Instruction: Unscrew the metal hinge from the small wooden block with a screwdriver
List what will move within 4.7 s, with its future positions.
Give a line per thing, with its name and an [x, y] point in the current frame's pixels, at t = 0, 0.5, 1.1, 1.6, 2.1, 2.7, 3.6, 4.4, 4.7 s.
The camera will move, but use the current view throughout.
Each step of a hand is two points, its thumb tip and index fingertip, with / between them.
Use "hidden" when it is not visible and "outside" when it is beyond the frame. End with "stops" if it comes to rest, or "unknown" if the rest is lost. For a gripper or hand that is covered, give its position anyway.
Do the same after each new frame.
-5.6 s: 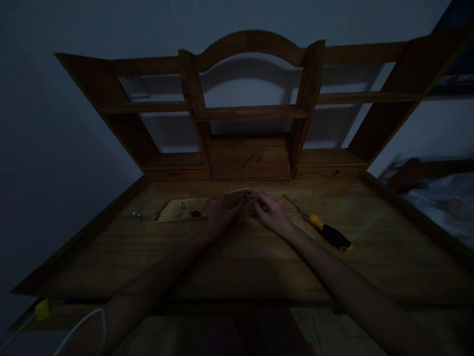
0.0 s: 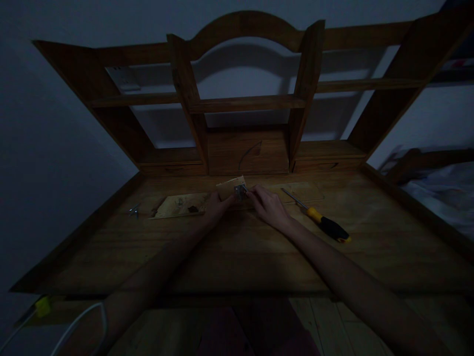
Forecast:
small wooden block: [230, 187] [230, 187] [234, 190] [234, 191] [234, 192] [236, 194] stops
left hand: [238, 193]/[232, 190] [242, 193]/[235, 190] [240, 194]/[239, 188] [241, 195]/[239, 189] [240, 196]/[239, 191] [241, 196]/[239, 194] [241, 199]/[241, 195] [242, 199]/[243, 194] [242, 201]/[245, 195]

